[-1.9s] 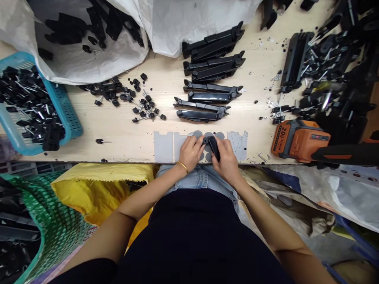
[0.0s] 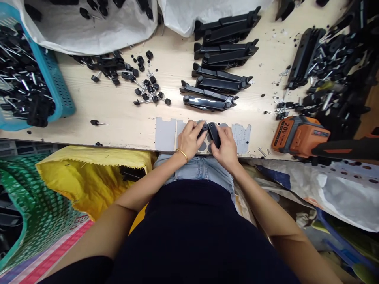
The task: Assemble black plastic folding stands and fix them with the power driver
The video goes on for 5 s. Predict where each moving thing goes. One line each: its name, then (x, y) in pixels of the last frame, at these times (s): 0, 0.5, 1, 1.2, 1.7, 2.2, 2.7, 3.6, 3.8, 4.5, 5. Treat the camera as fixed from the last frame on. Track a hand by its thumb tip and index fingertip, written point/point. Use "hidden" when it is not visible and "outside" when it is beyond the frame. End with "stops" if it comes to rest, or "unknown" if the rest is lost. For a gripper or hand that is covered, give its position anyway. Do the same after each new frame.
black folding stand body: (212, 133) (214, 133) (214, 133) (214, 133) (214, 133) (214, 134) (216, 133) (219, 147) (222, 144) (214, 131) (212, 133)
black forked plastic arm: hidden hidden hidden hidden hidden hidden hidden hidden hidden (250, 134) (249, 121)
left hand: (206, 131)/(205, 121) (208, 130)/(208, 125) (208, 130)/(208, 124) (208, 129)/(208, 124) (206, 133)/(206, 123) (210, 129)/(211, 121) (212, 128)/(218, 119) (215, 139)/(223, 138) (217, 137)/(224, 138) (205, 130)/(214, 122) (211, 138)/(218, 128)
right hand: (213, 141)/(212, 123) (213, 142)/(211, 123) (213, 142)/(209, 125) (213, 142)/(210, 125) (214, 142)/(211, 124) (215, 143)/(213, 123) (215, 142)/(215, 123) (342, 32)/(358, 20) (361, 15)/(370, 12) (273, 122)/(272, 117) (237, 130)/(235, 134)

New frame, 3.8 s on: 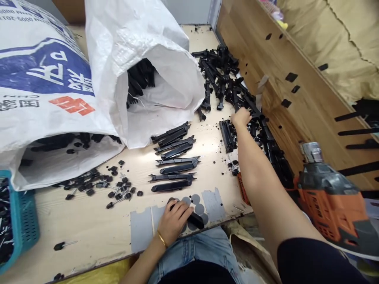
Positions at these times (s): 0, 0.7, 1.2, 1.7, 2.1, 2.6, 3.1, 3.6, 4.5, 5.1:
black folding stand body: (193, 218) (183, 208) (183, 211) (186, 229) (188, 237) (187, 238) (185, 243) (184, 244) (190, 242) (172, 212)
black forked plastic arm: hidden (209, 199) (204, 188) (205, 188) (205, 194) (208, 196) (205, 197) (205, 198) (207, 198) (209, 203)
left hand: (186, 212)/(194, 209) (175, 207)/(181, 196) (183, 213)/(186, 201) (189, 223)/(188, 214) (192, 230)/(188, 220) (190, 236)/(187, 226) (192, 236)/(191, 241) (194, 237)/(192, 246) (192, 240)/(195, 231) (180, 214)/(185, 201)
right hand: (235, 112)/(238, 109) (220, 189)/(218, 183) (198, 202)/(200, 204) (195, 208)/(196, 213) (195, 215)/(198, 222) (195, 216)/(199, 227) (193, 216)/(196, 228) (192, 219)/(194, 227) (193, 214)/(197, 224) (201, 220)/(205, 222)

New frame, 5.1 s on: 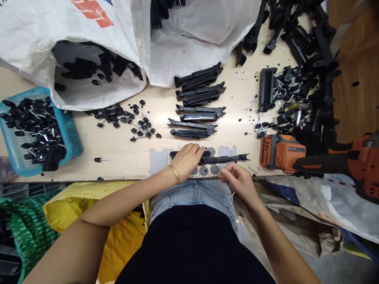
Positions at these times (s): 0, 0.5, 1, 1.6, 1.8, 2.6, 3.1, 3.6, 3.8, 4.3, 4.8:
black folding stand body: (191, 155) (195, 156) (188, 151) (189, 155) (189, 155) (187, 155) (187, 155) (185, 153) (184, 152) (199, 157) (208, 183)
black forked plastic arm: (227, 159) (229, 154) (233, 154) (229, 156) (229, 156) (229, 156) (229, 156) (229, 156) (229, 156) (232, 153) (237, 139)
long black plastic strip: (269, 89) (269, 89) (270, 85) (220, 150) (198, 151) (196, 150) (195, 150) (197, 150) (196, 150) (203, 153) (204, 184)
black knob screw: hidden hidden hidden (156, 135) (171, 148) (175, 148) (175, 148) hidden hidden hidden hidden
left hand: (196, 161)/(203, 151) (207, 167)/(206, 150) (209, 164)/(213, 152) (162, 137)/(160, 134) (171, 144)/(166, 144) (179, 150)/(178, 148) (177, 156)/(173, 143) (187, 163)/(175, 144) (185, 164)/(174, 144) (199, 159)/(198, 155) (211, 169)/(214, 172)
right hand: (218, 168)/(220, 172) (210, 160)/(206, 150) (257, 109)/(264, 102) (230, 146)/(231, 144) (219, 147)/(219, 145) (215, 152)/(212, 150) (215, 152)/(217, 150) (189, 155)/(175, 145) (190, 153)/(176, 144) (220, 166)/(218, 165) (224, 138)/(218, 154)

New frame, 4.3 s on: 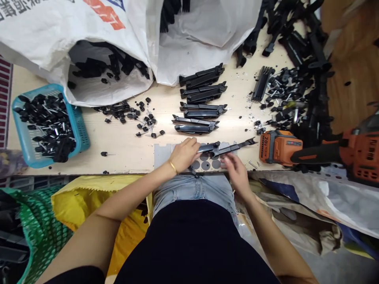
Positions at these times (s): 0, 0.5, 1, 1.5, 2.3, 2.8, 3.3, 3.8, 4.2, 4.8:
black folding stand body: (203, 150) (211, 170) (209, 174) (217, 153) (202, 191) (203, 148) (192, 146) (192, 150) (190, 150) (201, 150)
black forked plastic arm: (233, 148) (238, 132) (233, 134) (249, 130) (209, 186) (213, 143) hidden hidden hidden hidden
long black plastic strip: (206, 148) (212, 175) (211, 179) hidden hidden hidden hidden hidden hidden hidden
assembled black folding stand: (201, 77) (201, 77) (201, 77) (201, 77) (201, 77) (201, 77) (202, 85) (206, 92) stops
assembled black folding stand: (203, 94) (203, 94) (203, 94) (203, 94) (203, 94) (203, 94) (201, 100) (207, 107) (210, 107) (209, 100)
assembled black folding stand: (203, 110) (203, 110) (203, 110) (203, 110) (203, 110) (203, 110) (203, 110) (206, 121) (210, 123) (212, 116)
orange cordless power driver: (329, 152) (329, 152) (329, 152) (329, 152) (329, 152) (329, 152) (329, 152) (329, 152) (329, 152) (293, 101)
left hand: (202, 153)/(201, 150) (215, 159)/(217, 164) (212, 155)/(219, 152) (213, 172)/(208, 141) (201, 208)/(213, 190) (208, 158)/(209, 138) (209, 156)/(209, 129) (215, 159)/(212, 142) (214, 157)/(211, 154) (229, 108)/(215, 87)
right hand: (223, 159)/(220, 158) (227, 130)/(221, 146) (220, 136)/(214, 151) (235, 130)/(223, 141) (211, 201)/(216, 204) unknown

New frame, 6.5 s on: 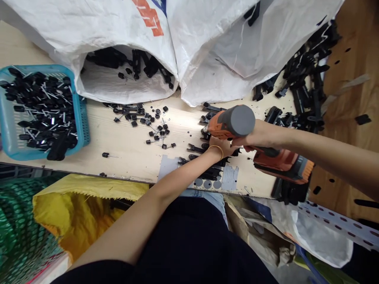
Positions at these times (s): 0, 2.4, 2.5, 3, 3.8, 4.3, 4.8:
black folding stand body: (204, 171) (195, 172) (203, 174) stops
assembled black folding stand: (217, 110) (217, 110) (217, 110) (222, 116) (228, 116) stops
assembled black folding stand: hidden (228, 136) (230, 133) (224, 132) (221, 130) (222, 132) (224, 132)
assembled black folding stand: hidden (211, 142) (220, 147) (225, 146) (225, 146) (220, 149) (217, 149)
assembled black folding stand: (201, 151) (204, 154) (210, 159) stops
orange cordless power driver: (258, 142) (268, 184) (294, 169) (292, 135) (287, 156) (284, 181) (274, 186)
left hand: (240, 145)/(233, 131) (227, 175)/(223, 151) (229, 150)/(226, 128) (230, 124)/(228, 110) (229, 125)/(231, 111) (224, 142)/(228, 126) (223, 144)/(228, 129)
right hand: (233, 146)/(232, 140) (243, 176)/(244, 165) (266, 161)/(265, 153) (263, 131)/(260, 124) (263, 151)/(255, 144) (256, 177)/(250, 165) (252, 187)/(246, 168)

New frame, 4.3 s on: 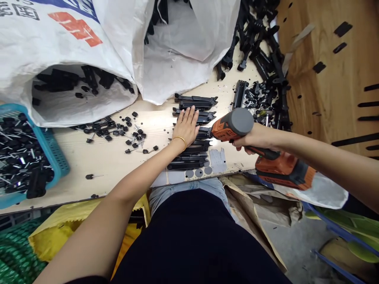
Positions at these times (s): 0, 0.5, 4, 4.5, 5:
orange cordless power driver: (259, 144) (251, 152) (293, 156) stops
left hand: (199, 126)/(199, 110) (199, 128)/(200, 112) (203, 150)/(203, 148) stops
right hand: (231, 148)/(225, 139) (229, 159)/(222, 143) unknown

